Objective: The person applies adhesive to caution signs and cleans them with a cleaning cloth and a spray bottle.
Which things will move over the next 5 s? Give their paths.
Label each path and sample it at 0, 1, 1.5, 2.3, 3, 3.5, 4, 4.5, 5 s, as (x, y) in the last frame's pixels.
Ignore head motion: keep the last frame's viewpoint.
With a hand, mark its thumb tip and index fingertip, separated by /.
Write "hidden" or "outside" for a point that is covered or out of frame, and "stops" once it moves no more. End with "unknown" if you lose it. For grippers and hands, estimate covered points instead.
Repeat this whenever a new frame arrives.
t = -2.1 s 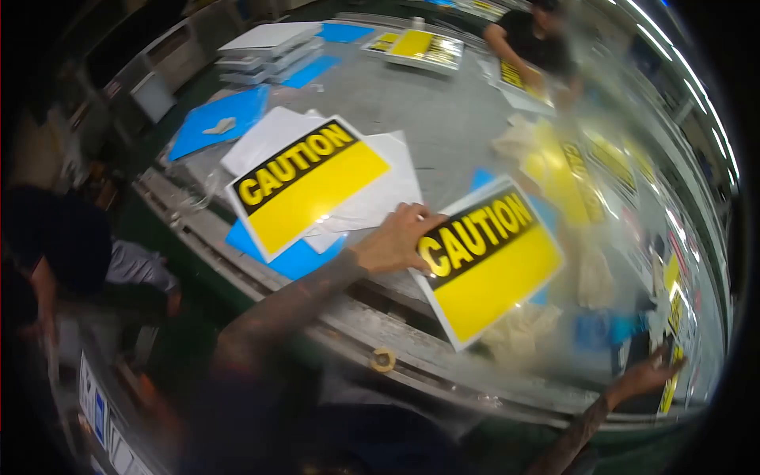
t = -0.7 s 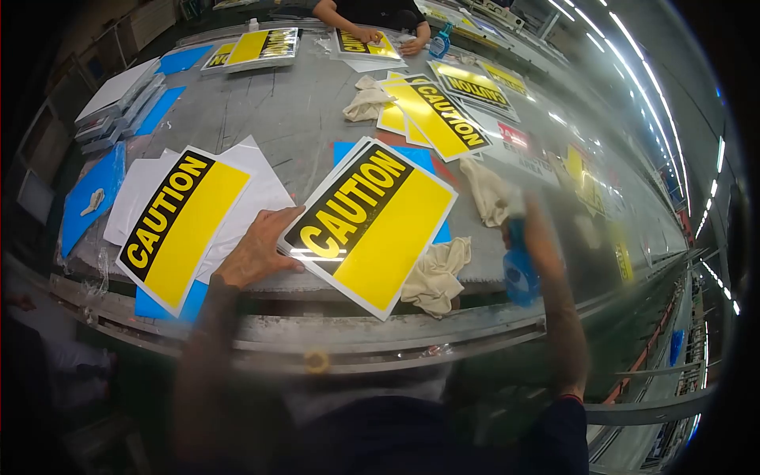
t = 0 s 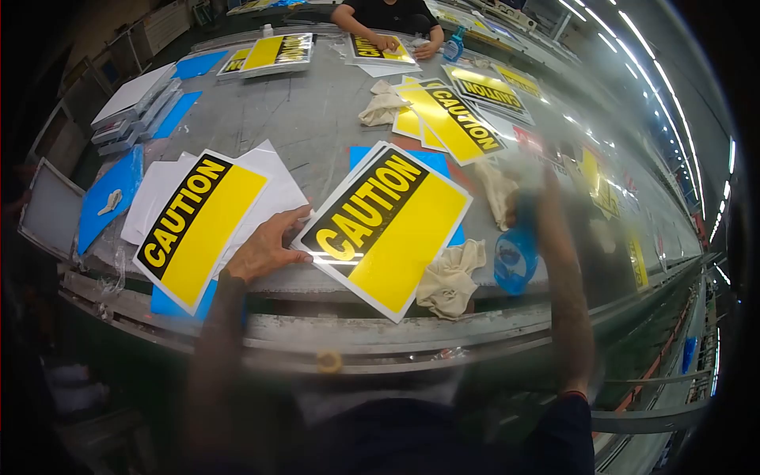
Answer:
blue spray bottle: (517, 252) (539, 240) stops
cream cleaning cloth: (450, 278) (457, 265) (378, 231) (339, 206) (352, 180) (399, 146) (372, 173) (412, 175) (414, 205)
left hand: (311, 265)/(308, 208) (310, 258)/(312, 219) (310, 261)/(321, 246) (309, 258)/(300, 235) (308, 262)/(322, 239) (310, 263)/(320, 241) (310, 261)/(320, 241) (308, 261)/(317, 244) (311, 263)/(329, 233)
right hand: (549, 161)/(507, 177) (461, 262)/(459, 236) (385, 256)/(365, 229) (339, 238)/(325, 208) (362, 194)/(347, 173) (398, 168)/(388, 147) (377, 187)/(363, 169) (399, 196)/(390, 180) (411, 230)/(404, 206)

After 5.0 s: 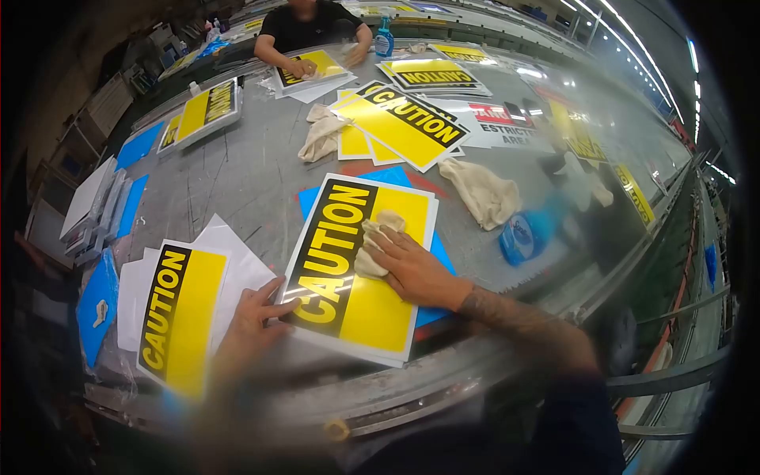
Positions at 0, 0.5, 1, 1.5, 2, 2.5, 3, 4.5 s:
cream cleaning cloth: (378, 243) (406, 225) (412, 207) (395, 267) (373, 335) (374, 301) (341, 315) (315, 262)
left hand: (292, 335)/(298, 301) (293, 336)/(300, 305) (293, 334)/(299, 304) (265, 317)/(271, 295) (295, 333)/(290, 311) (297, 331)/(287, 303) (295, 328)/(276, 273) (280, 325)/(284, 287)
right hand: (384, 269)/(369, 246) (411, 248)/(391, 227) (416, 231)/(406, 214) (324, 241)/(323, 230) (388, 323)/(351, 300) (371, 303)/(347, 271) (343, 310)/(319, 275) (310, 285)/(303, 255)

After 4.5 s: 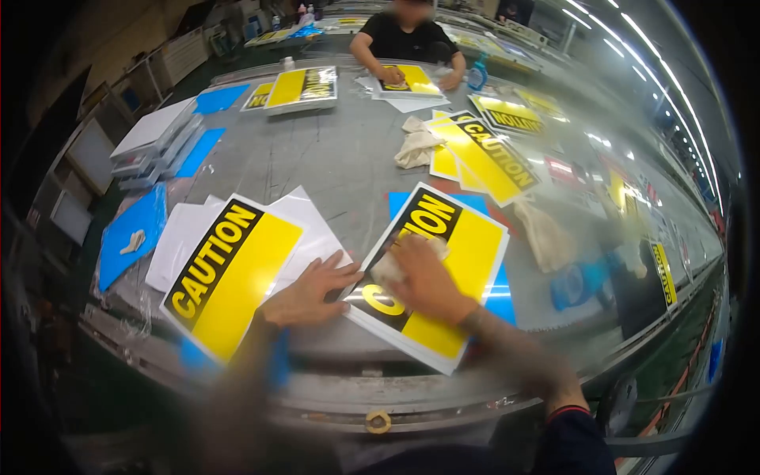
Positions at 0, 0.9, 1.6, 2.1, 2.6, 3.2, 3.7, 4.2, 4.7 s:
cream cleaning cloth: (401, 259) (427, 199) (434, 260) (488, 253) (483, 235) (431, 223) (386, 279) (401, 255) (385, 283)
left hand: (347, 309)/(361, 274) (355, 312)/(361, 277) (351, 312)/(360, 275) (349, 312)/(360, 277) (352, 311)/(361, 277) (353, 312)/(362, 277) (353, 310)/(351, 255) (352, 314)/(343, 242) (341, 306)/(337, 251)
right hand: (390, 279)/(392, 249) (398, 212)/(407, 187) (410, 293)/(406, 257) (456, 271)/(462, 241) (463, 246)/(477, 215) (424, 237)/(416, 214) (371, 303)/(361, 270) (392, 276)/(381, 241) (361, 316)/(340, 282)

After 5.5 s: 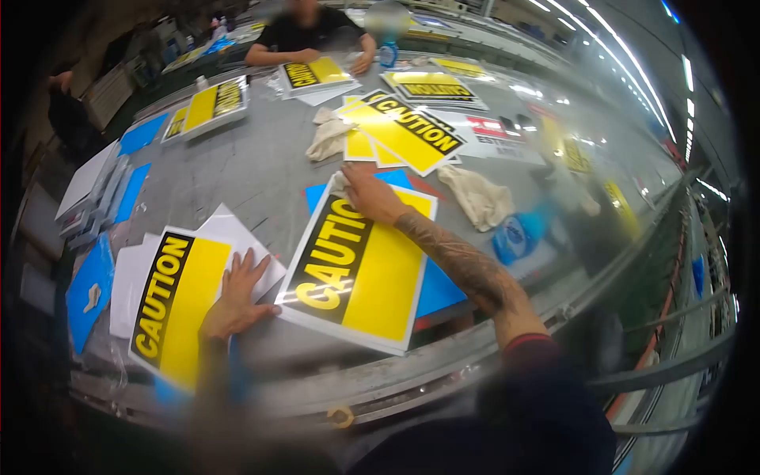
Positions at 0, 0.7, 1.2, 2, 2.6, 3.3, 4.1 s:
cream cleaning cloth: (344, 184) (464, 227) stops
cream cleaning cloth: (477, 196) (461, 186) (502, 147) (363, 368) (437, 332) (523, 331) (506, 337)
left hand: (281, 315)/(267, 259) (274, 313)/(260, 256) (282, 296)/(263, 229) (376, 363)/(347, 296) (461, 342)/(426, 293) (540, 319)/(518, 309) (524, 330)/(513, 280)
right hand: (343, 194)/(342, 180) (473, 183)/(474, 181) (512, 67)/(499, 58) (487, 315)/(470, 257) (445, 315)/(405, 303) (555, 357)/(550, 306) (507, 329)/(491, 309)

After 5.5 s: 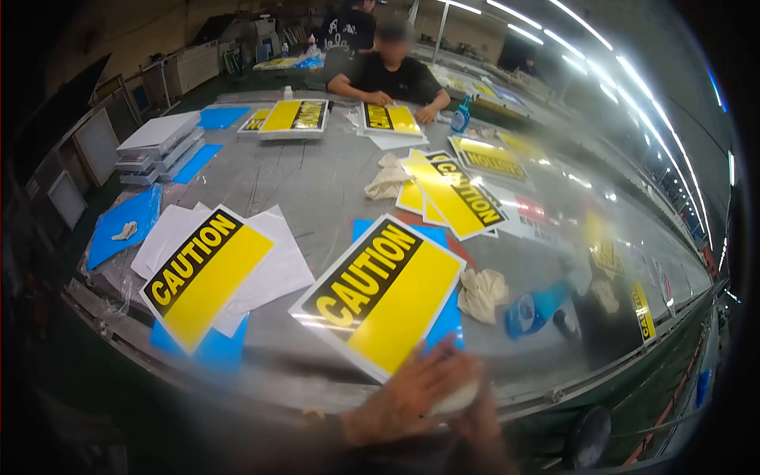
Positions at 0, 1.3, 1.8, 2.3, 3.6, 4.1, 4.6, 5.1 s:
cream cleaning cloth: (454, 392) (381, 278) (439, 271) (346, 297) (307, 294) (358, 250) (387, 216) (352, 264)
left hand: (453, 415)/(473, 362) (335, 349)/(343, 341) (336, 348)/(344, 338) (344, 385)/(363, 364) stops
right hand: (478, 366)/(446, 348) (388, 292)/(381, 269) (419, 302)/(413, 276) (365, 315)/(346, 292) (317, 313)/(301, 294) (370, 256)/(363, 237) (381, 236)/(373, 220) (363, 289)/(343, 276)

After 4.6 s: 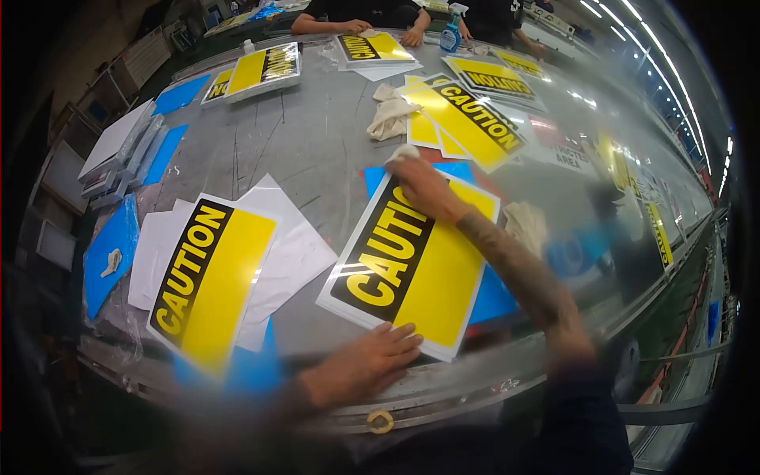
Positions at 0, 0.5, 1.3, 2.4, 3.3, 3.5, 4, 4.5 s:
yellow caution sign: (411, 259) (411, 259) (411, 259) (428, 256) (427, 263) (418, 263) (199, 267) (216, 295)
cream cleaning cloth: (404, 159) (381, 230) (404, 307) (501, 194) (479, 217) (492, 207) (502, 204) (383, 287)
left hand: (403, 374)/(418, 351) (403, 374)/(419, 352) (351, 314)/(345, 307) (362, 311)/(346, 290) (348, 290)/(320, 272) (343, 269)/(324, 255) (126, 294)/(120, 285) (336, 301)/(329, 291)
right hand: (401, 184)/(388, 167) (400, 258)/(372, 248) (419, 338)/(398, 324) (495, 210)/(489, 196) (475, 224)/(466, 213) (486, 213)/(479, 199) (500, 204)/(492, 188) (403, 302)/(384, 278)

